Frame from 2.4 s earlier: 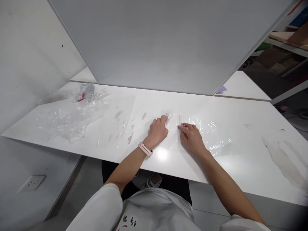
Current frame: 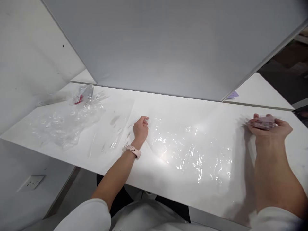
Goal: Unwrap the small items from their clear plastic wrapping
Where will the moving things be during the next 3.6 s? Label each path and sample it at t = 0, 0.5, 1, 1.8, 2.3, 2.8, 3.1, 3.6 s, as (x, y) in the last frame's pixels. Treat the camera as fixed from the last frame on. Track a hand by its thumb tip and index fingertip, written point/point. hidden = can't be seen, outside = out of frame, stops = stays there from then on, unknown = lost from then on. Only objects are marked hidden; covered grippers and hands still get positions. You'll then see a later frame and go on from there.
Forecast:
large clear plastic bag: (193, 149) (187, 147) (189, 150) (102, 126) (98, 127) (111, 135) (111, 161) (95, 138)
small brownish wrapped packet: (264, 123) (243, 113) (226, 105) stops
crumpled heap of clear plastic: (65, 123) (65, 123) (65, 123) (79, 125) (98, 131) (115, 137) (117, 157) (105, 135)
flat clear plastic bag: (112, 128) (112, 128) (112, 128) (112, 128) (105, 130) (114, 138) (116, 160) (99, 139)
left hand: (142, 127)/(149, 120) (142, 126)/(149, 121) (143, 126)/(148, 124) (76, 124)/(69, 128) (96, 139)/(96, 127) (111, 145)/(110, 128) (105, 152)/(107, 133) (99, 132)/(89, 115)

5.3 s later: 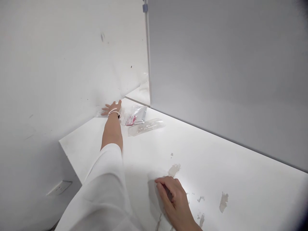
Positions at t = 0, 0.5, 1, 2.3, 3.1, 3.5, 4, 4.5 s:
clear bag with black print: (107, 112) (134, 125) (186, 171) outside outside outside outside outside
small round brown and gold items: hidden hidden hidden hidden (226, 201) (228, 206) outside (217, 223)
silver foil pouch with green front: (137, 116) (156, 132) (232, 211) outside outside stops
long narrow clear packet: (146, 127) (146, 127) outside outside hidden hidden hidden hidden
left hand: (123, 100)/(117, 101) (157, 130)/(153, 125) (239, 219)/(220, 189) outside (221, 208)/(218, 186) (229, 224)/(222, 189) outside/(249, 221) (200, 198)/(206, 179)
right hand: (160, 184)/(154, 186) (166, 189)/(160, 185) outside outside outside outside outside outside

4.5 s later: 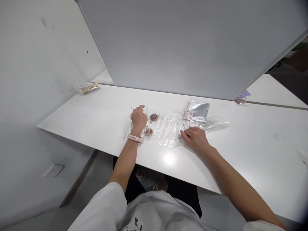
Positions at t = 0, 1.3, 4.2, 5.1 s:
clear bag with black print: (164, 130) (155, 130) (171, 118) (150, 120)
small round brown and gold items: (152, 124) (159, 119) hidden hidden
left hand: (142, 116)/(145, 108) (141, 117)/(145, 112) (168, 119)/(167, 112) (163, 127)/(161, 117)
right hand: (182, 131)/(191, 140) (168, 116)/(162, 117) (258, 76)/(240, 83) (234, 139)/(235, 132)

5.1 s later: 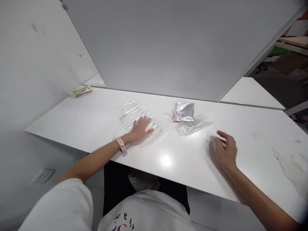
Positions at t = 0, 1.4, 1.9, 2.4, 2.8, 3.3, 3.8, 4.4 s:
clear bag with black print: (137, 122) (120, 119) stops
silver foil pouch with green front: (184, 112) (171, 122) (175, 122) (167, 134) (163, 134) (154, 127) (155, 125) (164, 124)
crinkled clear plastic wrapper: hidden (168, 123) (168, 127) (161, 145) (160, 144) (152, 127) (150, 134) (158, 136)
left hand: (151, 129)/(150, 119) (168, 125)/(161, 116) (168, 129)/(168, 121) (162, 123)/(164, 123) (159, 125)/(160, 107) (145, 117)/(152, 110) (150, 135)/(151, 127) (155, 123)/(155, 117)
right hand: (215, 139)/(216, 132) (176, 124)/(178, 122) (182, 124)/(185, 119) (182, 127)/(184, 122) (161, 118)/(156, 111) (163, 139)/(162, 130) (168, 135)/(166, 137) (168, 130)/(169, 128)

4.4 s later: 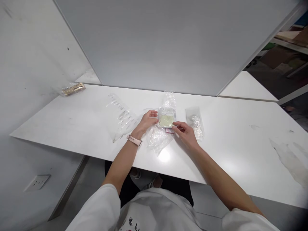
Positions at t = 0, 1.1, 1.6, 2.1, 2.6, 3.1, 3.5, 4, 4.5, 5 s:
silver foil pouch with green front: (167, 121) (171, 126) (169, 127) (172, 127) (170, 123) (163, 122) (168, 126) stops
long narrow clear packet: (194, 123) (194, 123) (194, 123) (194, 123) (205, 127) (220, 136) stops
crinkled clear plastic wrapper: (161, 133) (168, 116) (167, 117) (166, 121) (167, 122) (164, 129) (171, 129) (179, 138) stops
small crumpled clear wrapper: hidden (199, 131) (145, 109) (92, 87) stops
left hand: (158, 120)/(158, 114) (165, 124)/(161, 111) (153, 118)/(155, 119) (176, 137)/(174, 121) (160, 130)/(165, 134) (165, 128)/(166, 134) (164, 134)/(159, 134) (167, 124)/(167, 119) stops
right hand: (173, 126)/(173, 124) (193, 117)/(192, 123) (190, 122)/(191, 126) (185, 129)/(178, 127) (190, 128)/(186, 128) (175, 131)/(176, 135) (181, 129)/(176, 127) (174, 135)/(175, 125) (173, 135)/(175, 123) (177, 124)/(174, 125)

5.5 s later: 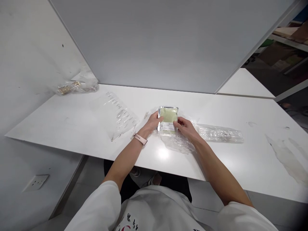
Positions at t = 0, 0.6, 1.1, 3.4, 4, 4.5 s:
clear bag with black print: (118, 116) (118, 116) (118, 116) (118, 116) (111, 121) (106, 120)
silver foil pouch with green front: (168, 121) (167, 121) (157, 110) hidden hidden hidden
long narrow clear packet: (219, 134) (219, 134) (219, 134) (219, 134) (172, 125) (176, 124)
left hand: (167, 117)/(166, 116) (168, 117)/(165, 118) (153, 108)/(150, 109) (151, 116)/(158, 113) (131, 110)/(124, 99) (176, 117)/(176, 124)
right hand: (173, 122)/(173, 124) (172, 123)/(172, 124) (176, 119)/(175, 115) (224, 134)/(222, 124) (179, 130)/(180, 123) (183, 119)/(169, 126)

